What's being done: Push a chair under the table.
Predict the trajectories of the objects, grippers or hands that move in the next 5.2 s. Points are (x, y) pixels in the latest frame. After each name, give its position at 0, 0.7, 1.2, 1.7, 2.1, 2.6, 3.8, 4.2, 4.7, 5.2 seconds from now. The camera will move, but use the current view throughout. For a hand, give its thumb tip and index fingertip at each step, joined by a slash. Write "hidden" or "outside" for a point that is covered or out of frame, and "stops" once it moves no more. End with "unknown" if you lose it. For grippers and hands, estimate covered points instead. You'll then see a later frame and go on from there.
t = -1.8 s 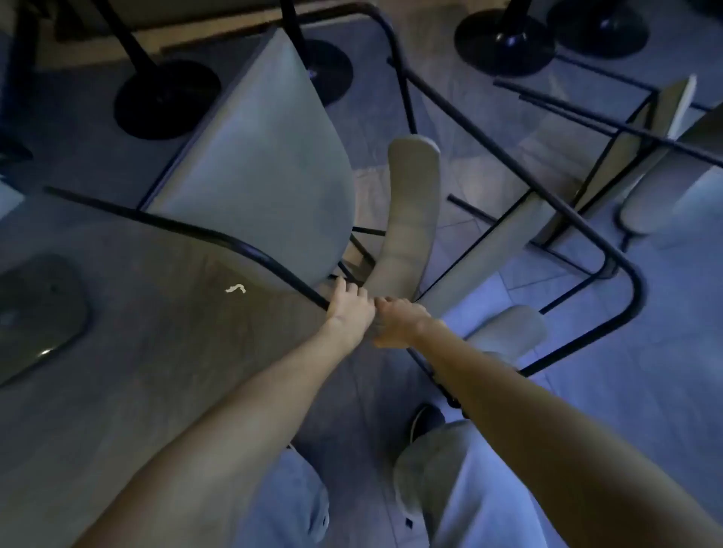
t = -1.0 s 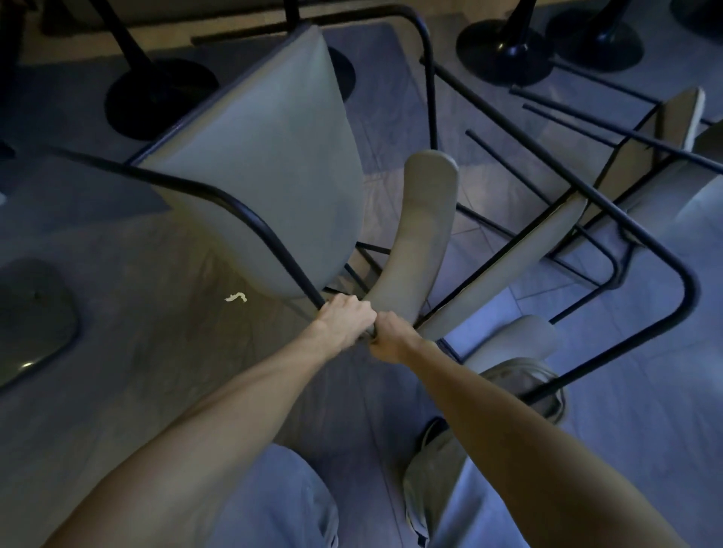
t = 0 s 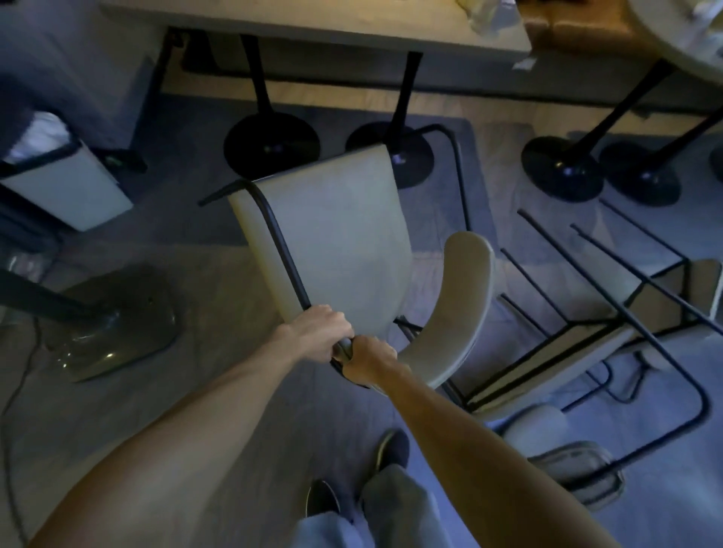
beige padded chair with black metal frame: (356, 254) (303, 226) (291, 224) (267, 231) (261, 242) (258, 245) (268, 244) (271, 224) (272, 199) (270, 192)
left hand: (329, 343)/(338, 347) (249, 250)/(265, 247) (212, 248)/(230, 242) (190, 258)/(210, 247) (178, 276)/(195, 266) (249, 291)/(242, 276) (263, 283)/(263, 267) (237, 254)/(236, 240) (231, 212)/(230, 198) (227, 190)/(227, 176)
right hand: (343, 359)/(354, 351) (297, 280)/(309, 272) (263, 269)/(279, 261) (243, 263)/(257, 254) (231, 276)/(245, 267) (280, 284)/(276, 265) (324, 248)/(323, 244) (295, 236)/(296, 224) (287, 196)/(286, 187) (279, 178)/(277, 166)

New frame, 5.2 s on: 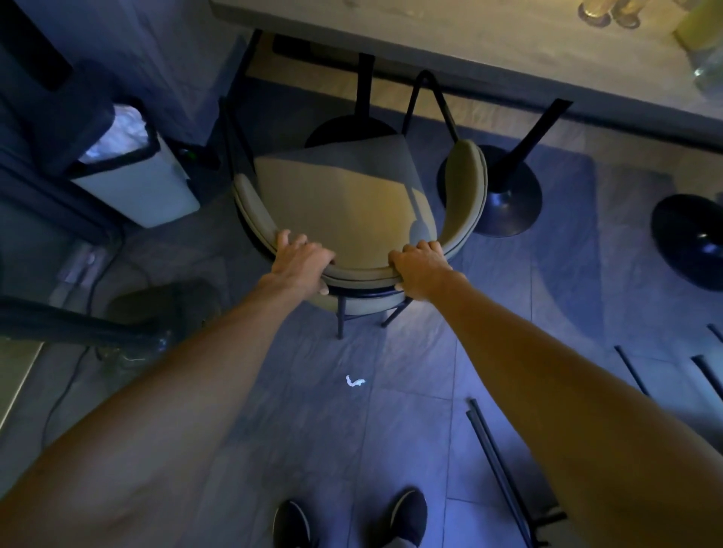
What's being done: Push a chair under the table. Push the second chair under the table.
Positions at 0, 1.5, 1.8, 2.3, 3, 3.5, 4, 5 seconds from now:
beige padded chair with black metal frame: (348, 220) (316, 197) stops
beige padded chair with black metal frame: (525, 497) (525, 497) (525, 497) (525, 497) (525, 497) (525, 497) (624, 493) (626, 480)
left hand: (327, 288)/(329, 264) outside unknown
right hand: (397, 281)/(395, 259) outside outside outside outside outside outside outside

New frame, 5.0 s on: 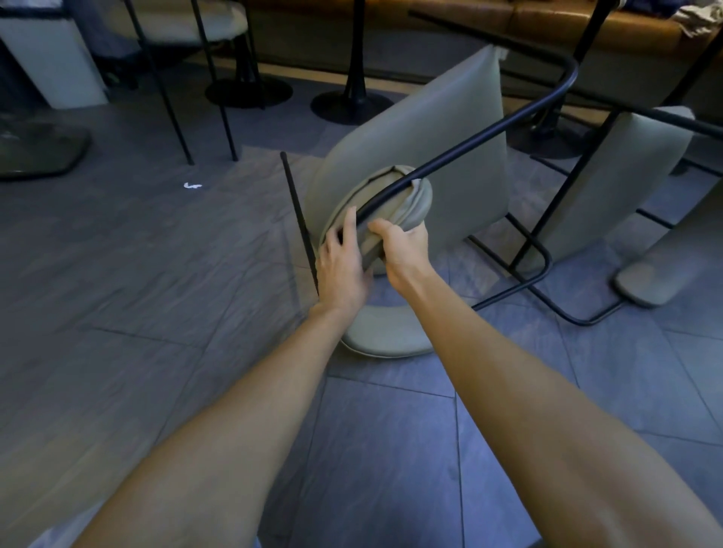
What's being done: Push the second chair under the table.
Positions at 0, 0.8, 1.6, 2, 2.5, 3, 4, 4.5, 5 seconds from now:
beige padded chair with black metal frame: (412, 186) (406, 159) (357, 35) (344, 17) outside (312, 19) outside outside outside
left hand: (367, 271)/(349, 209) (350, 175)/(344, 113) outside outside outside outside outside outside outside
right hand: (372, 229)/(379, 212) (361, 129)/(378, 113) outside outside outside outside outside outside outside

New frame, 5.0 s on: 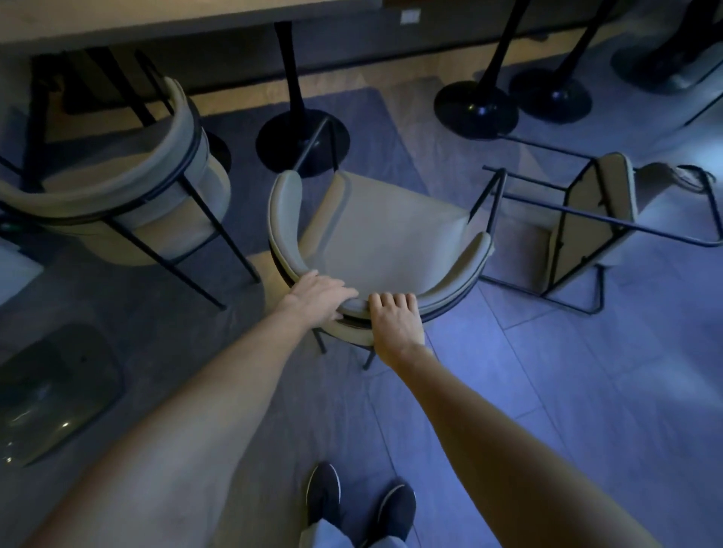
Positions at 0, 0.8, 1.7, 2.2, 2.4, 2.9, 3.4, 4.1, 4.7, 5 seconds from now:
beige padded chair with black metal frame: (378, 243) (366, 244) (338, 195) (324, 157) (322, 145) (316, 129) (312, 114) (314, 112) (306, 114) (306, 114)
left hand: (343, 312)/(352, 295) (363, 317)/(354, 303) (364, 232)/(354, 222) (350, 170)/(343, 163) (344, 155)/(338, 148) (337, 135)/(330, 129) (332, 114)/(324, 109) (331, 111)/(323, 103) (357, 86)/(349, 81) (469, 31)/(459, 21)
right hand: (387, 332)/(378, 305) (390, 310)/(379, 305) (397, 225)/(378, 218) (377, 168)/(361, 159) (371, 153)/(356, 145) (361, 132)/(348, 125) (357, 109)/(342, 104) (356, 106)/(342, 102) (368, 90)/(356, 71) (479, 31)/(472, 6)

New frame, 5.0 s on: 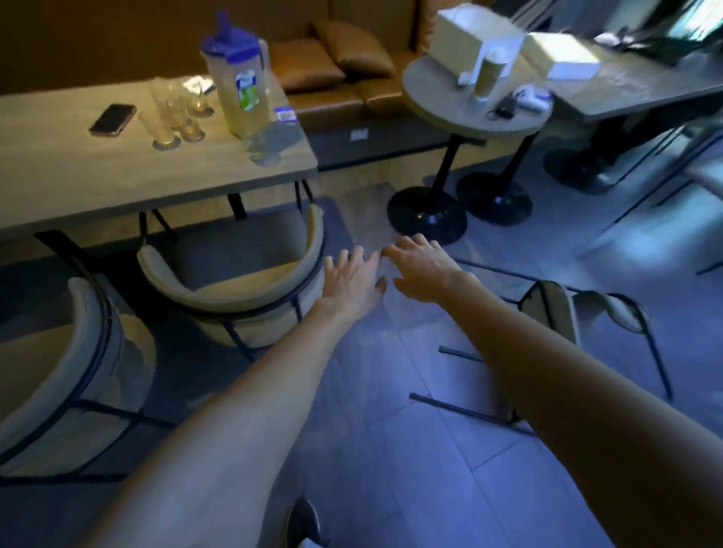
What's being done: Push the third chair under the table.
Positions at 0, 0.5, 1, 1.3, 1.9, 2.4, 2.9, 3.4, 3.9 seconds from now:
left hand: (384, 278)/(375, 260) outside outside outside outside outside/(703, 296) (651, 318)/(634, 301) (624, 294)/(618, 286) (614, 321)/(610, 319)
right hand: (394, 276)/(386, 246) outside outside outside outside outside/(719, 278) (645, 305)/(622, 290) (615, 299)/(609, 289) (618, 302)/(612, 293)

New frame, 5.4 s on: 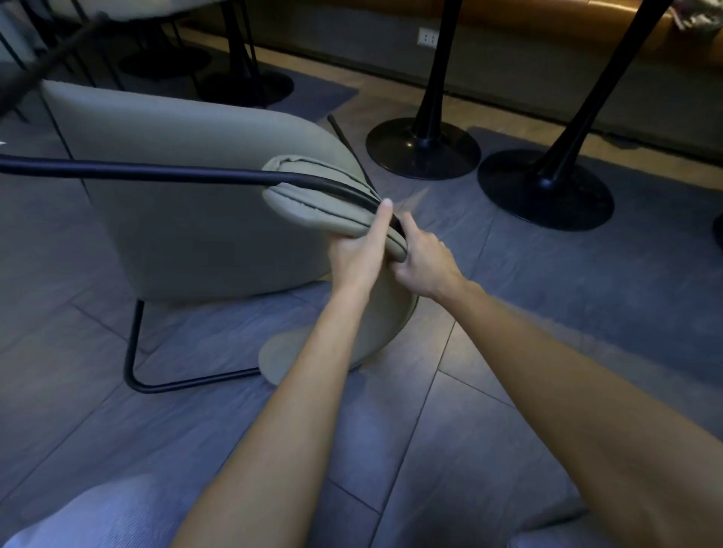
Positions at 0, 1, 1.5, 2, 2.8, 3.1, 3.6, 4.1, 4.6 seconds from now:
beige padded chair with black metal frame: (232, 209) (237, 187) (203, 118) (239, 51) (251, 22) (261, 27) (267, 36) (268, 14) outside
left hand: (389, 205)/(367, 216) (387, 135)/(365, 146) outside outside outside outside outside outside outside
right hand: (391, 261)/(392, 224) (411, 219)/(413, 192) (427, 6)/(432, 27) outside outside outside outside outside outside

